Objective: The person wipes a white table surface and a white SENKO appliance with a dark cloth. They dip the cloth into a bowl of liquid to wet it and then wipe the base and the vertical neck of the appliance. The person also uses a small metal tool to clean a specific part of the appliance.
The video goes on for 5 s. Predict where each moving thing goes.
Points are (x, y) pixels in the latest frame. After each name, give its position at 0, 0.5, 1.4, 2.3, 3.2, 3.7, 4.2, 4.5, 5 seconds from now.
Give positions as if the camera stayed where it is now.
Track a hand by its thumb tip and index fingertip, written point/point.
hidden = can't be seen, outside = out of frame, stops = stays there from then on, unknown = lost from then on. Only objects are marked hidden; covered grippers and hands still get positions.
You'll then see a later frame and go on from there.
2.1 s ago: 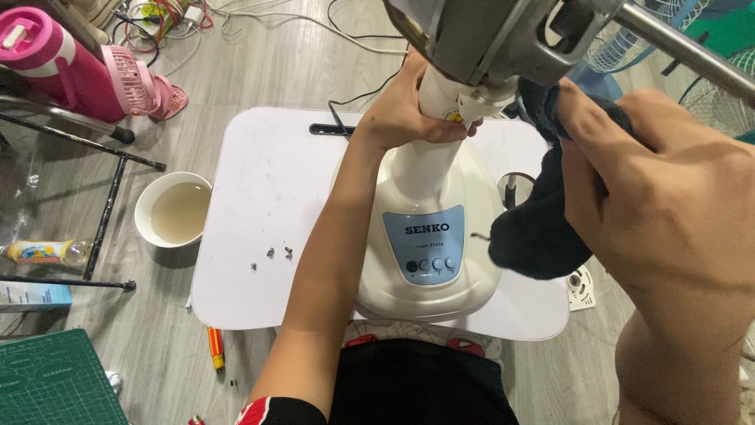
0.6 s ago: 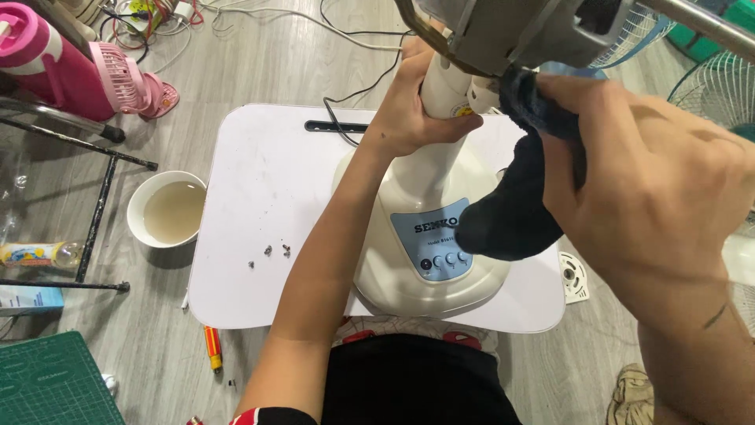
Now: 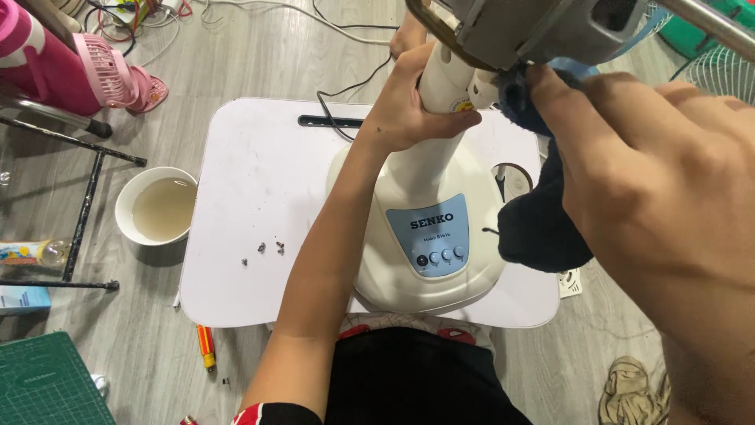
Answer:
white SENKO fan: (425, 161) (428, 161) (430, 164) (425, 166) (426, 169) (429, 166) (457, 182) (462, 133) (432, 117)
dark cloth: (543, 207) (532, 212) (542, 198) (554, 190) (549, 220) (499, 198) (520, 203) (521, 198) (486, 192)
left hand: (476, 127)/(475, 66) (482, 126)/(479, 63) (478, 134)/(479, 69) (472, 136)/(472, 79) (479, 138)/(481, 72) (494, 111)/(479, 49) (525, 132)/(503, 83) (514, 123)/(471, 56) (509, 103)/(439, 50)
right hand: (588, 108)/(555, 57) (587, 124)/(567, 55) (580, 131)/(542, 65) (595, 110)/(563, 84) (587, 191)/(568, 143) (531, 155)/(531, 109) (558, 164)/(560, 154) (560, 172)/(563, 141) (531, 172)/(537, 137)

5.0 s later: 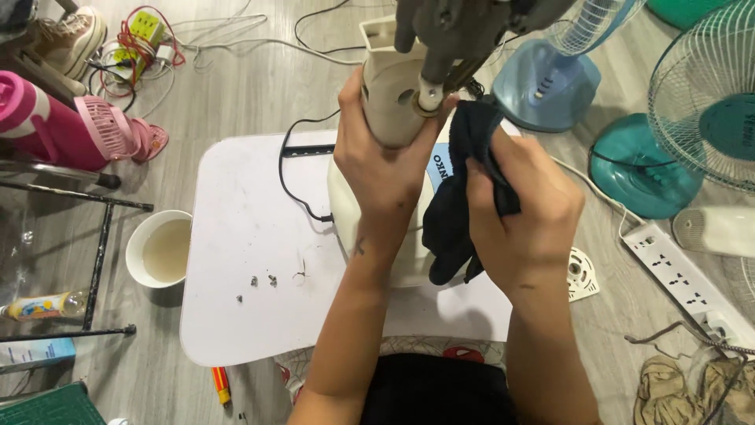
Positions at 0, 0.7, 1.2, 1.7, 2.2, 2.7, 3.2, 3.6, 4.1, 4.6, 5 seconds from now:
white SENKO fan: (395, 128) (399, 133) (403, 137) (409, 137) (410, 133) (400, 156) stops
dark cloth: (455, 195) (445, 185) (442, 174) (445, 178) (464, 224) (446, 295) (461, 287) stops
left hand: (452, 106)/(371, 65) (438, 130)/(393, 91) (436, 130)/(387, 82) (435, 133)/(386, 83) (444, 145)/(395, 87) (387, 362)/(397, 347) (327, 360)/(320, 337) outside/(329, 402) unknown
right hand: (478, 172)/(477, 137) (474, 139)/(474, 107) (470, 128)/(470, 110) (468, 130)/(465, 108) (472, 198)/(473, 181) (452, 296)/(445, 257) (504, 366)/(509, 345) (529, 394)/(516, 386) unknown

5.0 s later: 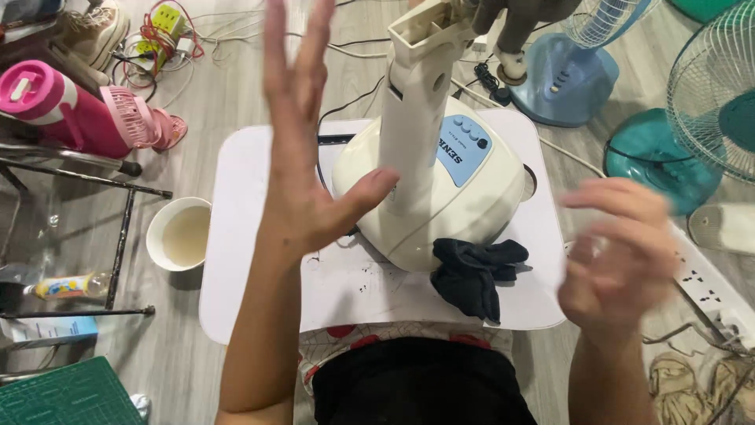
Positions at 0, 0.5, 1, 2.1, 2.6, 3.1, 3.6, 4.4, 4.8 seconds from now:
white SENKO fan: (413, 139) (394, 126) (377, 113) (374, 129) stops
dark cloth: (473, 273) (473, 273) (473, 273) (468, 262) (470, 250) (454, 251) (446, 259) (444, 250) (443, 267)
thin metal tool: (523, 268) (500, 268) hidden (508, 259) (494, 256) (476, 249) (505, 257) (471, 231) hidden
left hand: (404, 179)/(289, 32) (431, 118)/(374, 43) (417, 99)/(357, 34) (428, 236)/(422, 243) (453, 217)/(452, 213) (425, 229)/(430, 232) (414, 235)/(417, 223) (451, 191)/(454, 181) (464, 206)/(476, 193)
right hand: (538, 224)/(546, 204) (496, 277)/(492, 258) (492, 272)/(480, 249) (533, 278)/(522, 254) (517, 276)/(510, 258) (491, 256)/(486, 220) (502, 248)/(485, 219) (463, 221)/(493, 194) (463, 228)/(484, 172)

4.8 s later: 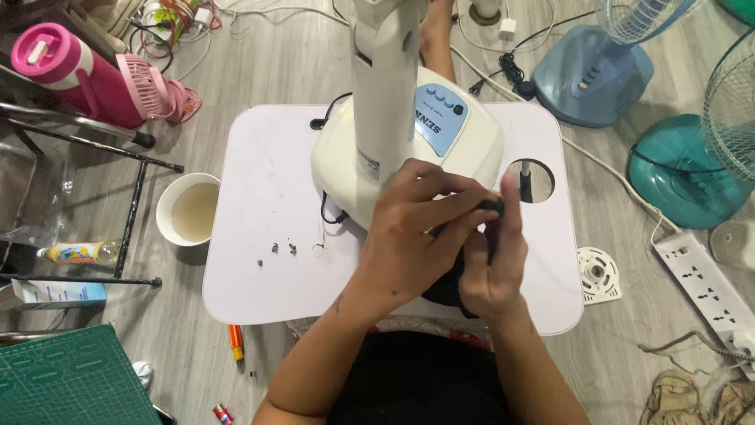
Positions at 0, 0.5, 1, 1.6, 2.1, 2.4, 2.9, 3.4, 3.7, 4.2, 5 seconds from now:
white SENKO fan: (386, 118) (386, 118) (386, 118) (386, 118) (386, 118) (386, 118) (386, 118) (386, 118) (386, 118) (394, 84) (398, 90)
dark cloth: (448, 277) (447, 249) (458, 237) (446, 251) (449, 256) (460, 234) (443, 228) (431, 234) (441, 188) (431, 168) (445, 167)
left hand: (475, 220)/(490, 208) (464, 203)/(465, 173) (458, 200)/(460, 182) (456, 197)/(453, 183) (457, 196)/(457, 183) (458, 184)/(463, 180) (442, 172)/(430, 151) (434, 124)/(431, 135) (403, 89)/(381, 90) (428, 68)/(383, 9) (430, 80)/(387, 13)
right hand: (473, 239)/(501, 183) (457, 207)/(458, 183) (443, 224)/(470, 181) (474, 201)/(471, 182) (478, 193)/(476, 183) (495, 175)/(494, 180) (465, 160)/(478, 164) (441, 154)/(462, 137) (458, 95)/(476, 86) (429, 23)/(440, 11) (438, 26)/(445, 16)

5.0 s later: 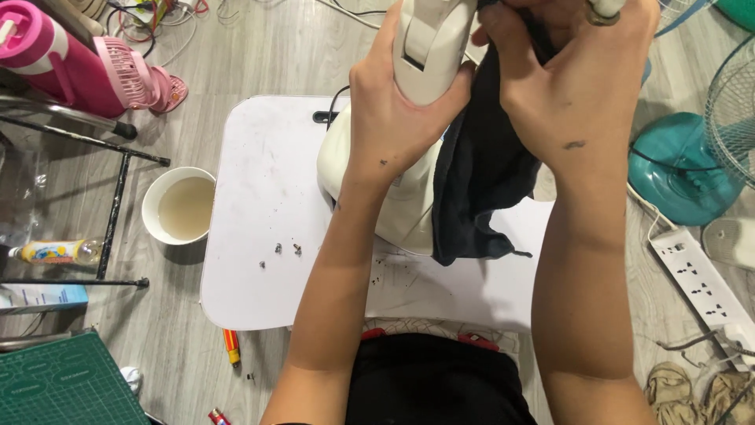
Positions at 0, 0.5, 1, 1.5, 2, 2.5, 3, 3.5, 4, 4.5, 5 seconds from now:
white SENKO fan: (425, 83) (424, 87) (425, 86) (425, 87) (426, 86) (423, 84) (418, 82) (420, 66) (426, 85) (414, 86) (421, 88)
dark cloth: (481, 165) (477, 166) (479, 163) (476, 165) (467, 168) (454, 187) (439, 202) (425, 235) (463, 187) (453, 184) (476, 165)
thin metal tool: hidden hidden hidden (517, 40) (641, 156) (649, 178) (478, 76) (559, 215) (661, 213) (462, 37) hidden
left hand: (468, 73)/outside (468, 79)/(426, 1) (468, 78)/outside (467, 79)/outside (467, 76)/outside (468, 82)/outside (458, 71)/outside (444, 79)/(420, 3) (468, 86)/(426, 13) (463, 77)/(428, 14) (463, 80)/(430, 20)
right hand: (488, 13)/(499, 3) (496, 22)/(500, 6) (485, 1)/outside (490, 31)/(507, 1) (506, 16)/(506, 13) (483, 34)/(474, 19) (446, 36)/(460, 52) (428, 99)/(430, 92) (509, 74)/(514, 74) (471, 49)/(471, 34) (505, 13)/outside

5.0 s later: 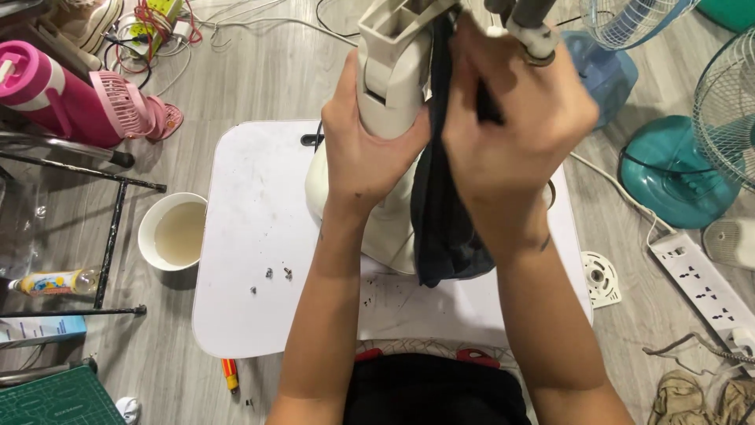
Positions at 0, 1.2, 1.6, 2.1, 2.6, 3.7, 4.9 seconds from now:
white SENKO fan: (389, 116) (383, 119) (387, 117) (386, 117) (393, 78) (395, 118) (405, 125)
dark cloth: (439, 195) (446, 186) (440, 187) (440, 192) (420, 265) (416, 218) (426, 213)
thin metal tool: hidden hidden (494, 80) (514, 151) (534, 227) (432, 107) (414, 68)
left hand: (429, 107)/(390, 52) (434, 102)/(388, 51) (433, 103)/(374, 39) (428, 105)/(384, 45) (418, 111)/(390, 58) (431, 108)/(384, 49) (440, 106)/(390, 59)
right hand: (455, 47)/(458, 32) (495, 33)/(492, 26) (453, 49)/(455, 32) (433, 54)/(431, 48) (390, 131)/(375, 116) (448, 113)/(440, 93) (435, 73)/(431, 71)

